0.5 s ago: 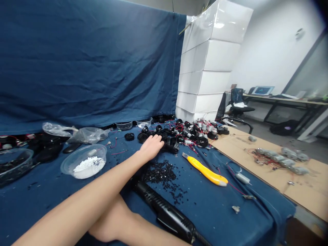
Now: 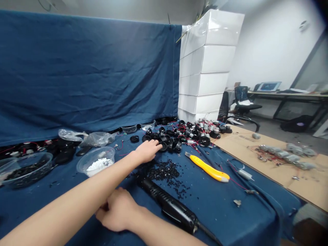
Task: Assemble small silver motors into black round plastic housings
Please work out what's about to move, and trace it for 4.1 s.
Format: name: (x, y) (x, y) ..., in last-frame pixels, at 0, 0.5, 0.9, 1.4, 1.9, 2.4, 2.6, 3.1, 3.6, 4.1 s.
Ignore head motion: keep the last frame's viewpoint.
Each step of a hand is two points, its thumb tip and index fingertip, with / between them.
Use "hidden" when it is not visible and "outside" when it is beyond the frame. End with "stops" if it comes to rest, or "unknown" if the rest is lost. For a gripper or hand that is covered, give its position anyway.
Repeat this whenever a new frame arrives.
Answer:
black round plastic housing: hidden (156, 142) (87, 200) (91, 211) (90, 216) stops
small silver motor with wires: (245, 174) (245, 174) (245, 174) (245, 174) hidden hidden hidden (248, 174) (189, 128) (131, 131)
left hand: (158, 154)/(160, 148) (160, 146)/(160, 142) (98, 174)/(103, 178) (100, 185)/(102, 191) (105, 187)/(104, 192) (104, 189)/(101, 196) (106, 193)/(102, 197) (106, 192)/(104, 196) (104, 189)/(102, 195) (103, 188)/(102, 194)
right hand: (98, 213)/(97, 215) (98, 213)/(96, 213) (100, 213)/(99, 216) (132, 191)/(132, 188) unknown

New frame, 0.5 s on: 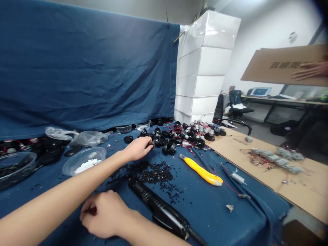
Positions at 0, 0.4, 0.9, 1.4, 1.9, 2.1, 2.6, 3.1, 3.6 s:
black round plastic housing: (150, 144) (70, 208) (75, 219) (73, 225) stops
small silver motor with wires: (238, 178) (238, 178) (238, 178) hidden hidden hidden (241, 177) (184, 130) (124, 131)
left hand: (154, 148)/(154, 144) (84, 178)/(90, 182) (87, 189)/(89, 197) (92, 192)/(91, 198) (91, 194)/(87, 202) (92, 199)/(88, 203) (93, 197)/(91, 202) (91, 195)/(89, 201) (90, 193)/(89, 200)
right hand: (83, 221)/(80, 221) (85, 221)/(83, 225) (121, 198)/(121, 193) unknown

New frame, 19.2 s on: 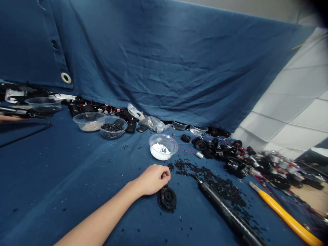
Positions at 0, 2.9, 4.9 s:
small silver motor with wires: hidden (321, 222) (259, 192)
left hand: (174, 181)/(170, 180) (175, 176)/(169, 181) (182, 176)/(180, 181)

